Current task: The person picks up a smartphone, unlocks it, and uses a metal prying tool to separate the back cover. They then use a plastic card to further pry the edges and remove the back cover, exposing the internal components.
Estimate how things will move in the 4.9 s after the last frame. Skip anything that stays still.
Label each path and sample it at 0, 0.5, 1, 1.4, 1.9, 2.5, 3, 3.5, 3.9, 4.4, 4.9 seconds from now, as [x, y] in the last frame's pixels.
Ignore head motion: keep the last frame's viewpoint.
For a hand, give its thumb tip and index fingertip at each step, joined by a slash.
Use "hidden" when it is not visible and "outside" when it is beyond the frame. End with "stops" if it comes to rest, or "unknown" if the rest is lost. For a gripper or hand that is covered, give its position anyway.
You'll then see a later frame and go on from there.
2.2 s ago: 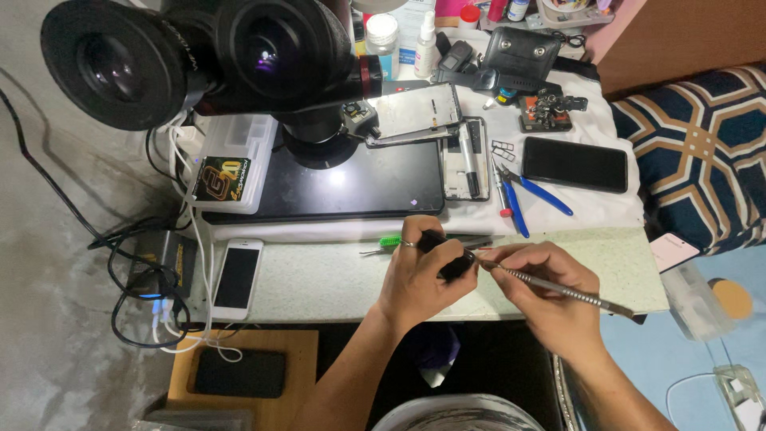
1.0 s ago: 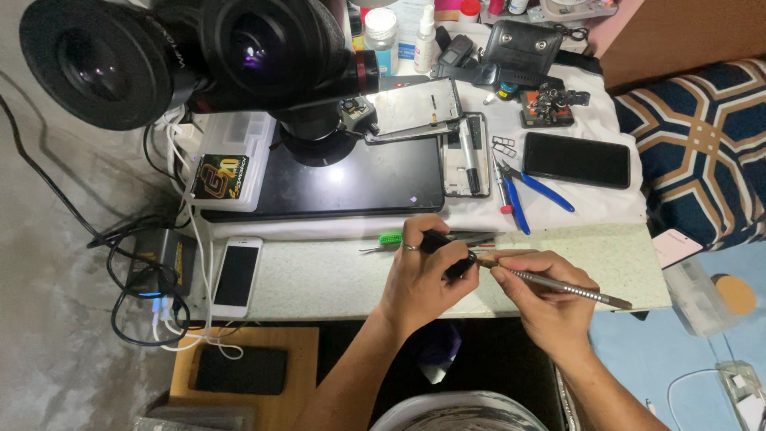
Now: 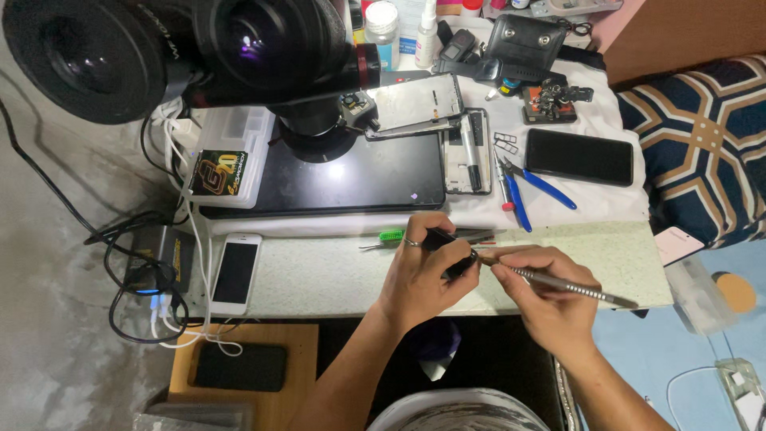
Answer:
black smartphone: [449, 253] [428, 284] [435, 382] [435, 385] [432, 379] [386, 297] [379, 293] [380, 294] [384, 293] [381, 293] [389, 288]
metal prying knife with ribbed handle: [555, 283] [563, 233] [507, 252] [499, 227] [501, 177] stops
translucent plastic card with red print: [486, 250] [486, 250] [486, 250] [486, 250] [486, 250] [486, 250] [486, 250] [486, 250] [474, 253] [468, 293] [477, 260]
metal tweezers: [464, 235] [464, 235] [464, 235] [464, 235] [464, 235] [431, 253] [483, 171] [495, 170] stops
left hand: [472, 263]/[465, 249] [448, 263]/[420, 245] [442, 343]/[418, 327] [449, 351]/[427, 332] [443, 349]/[421, 331] [380, 260]/[357, 246] [376, 257]/[356, 241] [375, 258]/[356, 241] [377, 259]/[357, 241] [376, 258]/[356, 241] [393, 251]/[368, 238]
right hand: [501, 272]/[507, 261] [537, 256]/[544, 262] [520, 273]/[529, 269] [515, 251]/[520, 240] [504, 185]/[512, 177] [439, 259]/[439, 248] [477, 182]/[484, 169] [478, 199]/[479, 199] [461, 293]/[460, 264] [463, 324]/[459, 289] [474, 269]/[474, 239]

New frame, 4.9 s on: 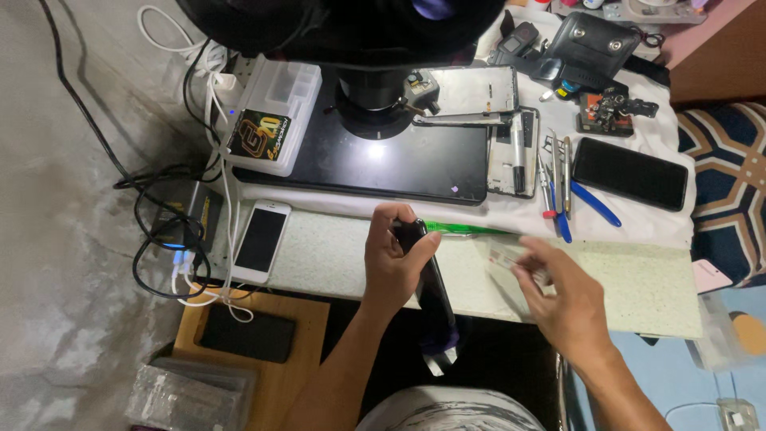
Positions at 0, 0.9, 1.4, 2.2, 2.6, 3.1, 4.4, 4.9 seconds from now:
black smartphone: [427, 275] [434, 266] [442, 262] [445, 247] stops
translucent plastic card with red print: [515, 260] [520, 242] [502, 234] [513, 249] [519, 261] [521, 261] [523, 250] [527, 259]
left hand: [436, 238]/[413, 221] [454, 238]/[426, 224] [466, 246]/[446, 228] [471, 246]/[460, 234] [474, 247]/[469, 241] [473, 250]/[470, 244] [478, 254]/[467, 244] [481, 259]/[431, 203]
right hand: [516, 268]/[522, 238] [501, 252]/[500, 245] [481, 241]/[483, 227] [492, 251]/[493, 235] [499, 261]/[501, 245] [499, 264]/[500, 248] [501, 257]/[495, 241] [502, 262]/[494, 248]

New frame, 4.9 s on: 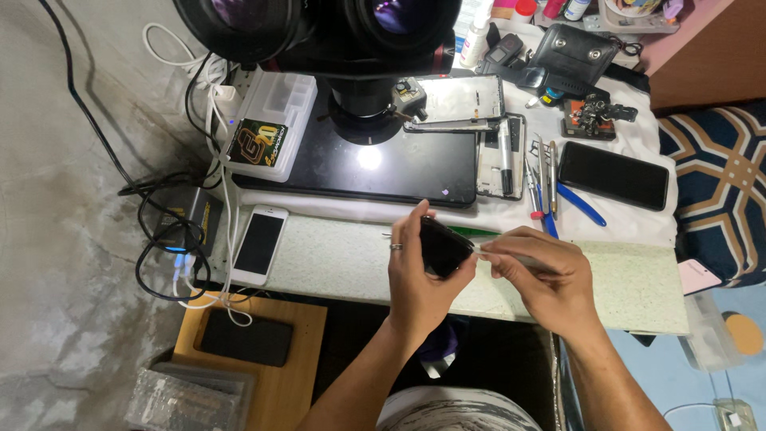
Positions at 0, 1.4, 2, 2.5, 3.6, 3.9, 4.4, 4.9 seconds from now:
black smartphone: [442, 248] [446, 252] [441, 260] [441, 260] [420, 265] stops
metal prying knife with ribbed handle: [553, 180] [553, 180] [553, 180] [553, 180] [558, 176] [590, 201] [462, 286] [475, 278]
translucent plastic card with red print: [517, 256] [527, 284] [512, 309] [512, 311] [465, 332] [456, 331] stops
left hand: [474, 258]/[424, 205] [482, 275]/[462, 220] [471, 284]/[475, 231] [469, 287]/[474, 232] [445, 308]/[456, 255] [433, 306]/[452, 256] [394, 295]/[368, 251] [416, 308]/[428, 247]
right hand: [493, 259]/[486, 247] [521, 273]/[530, 240] [496, 277]/[486, 273] [499, 263]/[492, 257] [563, 193]/[573, 181] [572, 217]/[569, 210] [452, 295]/[448, 277] [464, 283]/[452, 261]

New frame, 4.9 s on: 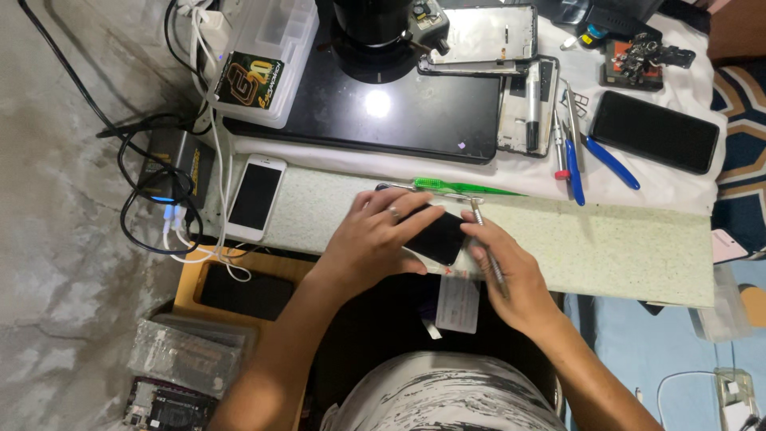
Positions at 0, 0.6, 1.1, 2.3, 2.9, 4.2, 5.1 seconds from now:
black smartphone: [421, 227] [422, 238] [455, 232] [486, 225] [487, 223] [488, 226] [501, 231]
metal prying knife with ribbed handle: [488, 245] [540, 233] [612, 277] [590, 305] [586, 303] [595, 307] [640, 274]
translucent plastic card with red print: [458, 300] [455, 311] [525, 306] hidden hidden hidden [558, 270]
left hand: [420, 272]/[439, 208] [425, 279]/[450, 224] [474, 270]/[486, 204] [529, 253]/[501, 193] [529, 251]/[502, 192] [530, 255]/[503, 194] [529, 255]/[509, 197]
right hand: [474, 250]/[463, 224] [516, 230]/[509, 212] [561, 247]/[555, 231] [534, 256]/[550, 246] [535, 255]/[547, 243] [537, 257]/[549, 245] [563, 252]/[566, 237]

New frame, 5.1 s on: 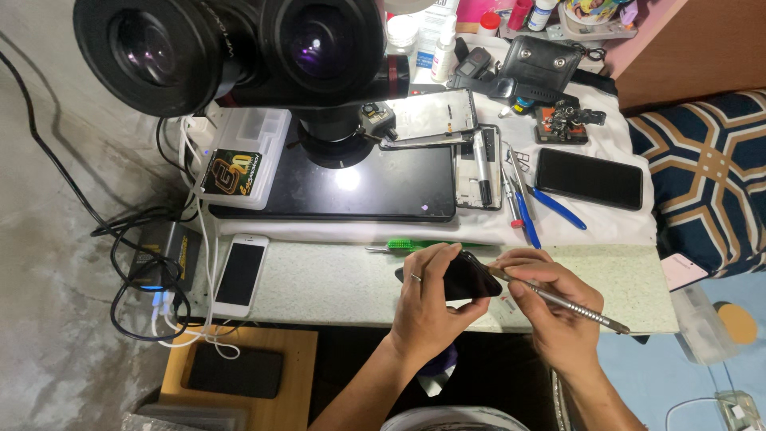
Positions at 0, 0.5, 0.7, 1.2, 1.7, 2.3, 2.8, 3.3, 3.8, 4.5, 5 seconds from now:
metal prying knife with ribbed handle: [557, 299] [558, 301] [558, 300] [554, 315] [531, 333] [507, 342] [509, 343] [514, 341] [555, 310] [560, 302] [566, 295]
right hand: [510, 288]/[509, 274] [511, 290]/[509, 276] [511, 289]/[509, 275] [503, 294]/[507, 279] [493, 297]/[499, 290] [481, 299]/[489, 291] [481, 296]/[490, 291] [483, 294]/[492, 290] [504, 290]/[507, 277] [508, 287]/[508, 275] [515, 286]/[511, 272]

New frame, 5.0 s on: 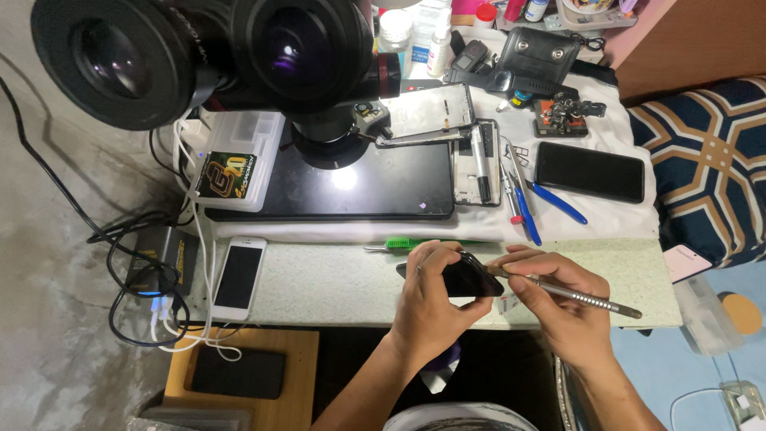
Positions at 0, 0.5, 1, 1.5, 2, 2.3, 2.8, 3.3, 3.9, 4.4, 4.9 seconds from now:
black smartphone: [457, 275] [459, 275] [459, 275] [460, 276] [459, 274] [459, 271] [452, 265] [438, 256] [424, 250] [409, 252] [410, 256]
metal prying knife with ribbed handle: [564, 291] [566, 291] [566, 288] [566, 287] [567, 287] [583, 290] [546, 280] [519, 258] [512, 263] stops
translucent plastic card with red print: [511, 304] hidden hidden hidden [512, 303] [516, 319] [502, 313] [492, 310] [492, 286] [469, 285] [470, 285]
left hand: [490, 293]/[454, 254] [492, 291]/[459, 258] [492, 293]/[460, 257] [492, 293]/[461, 259] [491, 294]/[461, 248] [490, 297]/[456, 242] [474, 281]/[440, 240] [467, 275]/[424, 228] [453, 268]/[405, 222] [440, 273]/[390, 229] [442, 277]/[394, 234]
right hand: [513, 282]/[508, 269] [515, 280]/[511, 269] [517, 281]/[512, 269] [515, 285]/[512, 270] [515, 279]/[511, 268] [533, 272]/[531, 260] [541, 291]/[546, 275] [526, 269]/[524, 255] [462, 273]/[462, 255] [443, 271]/[442, 256] [444, 274]/[443, 253]

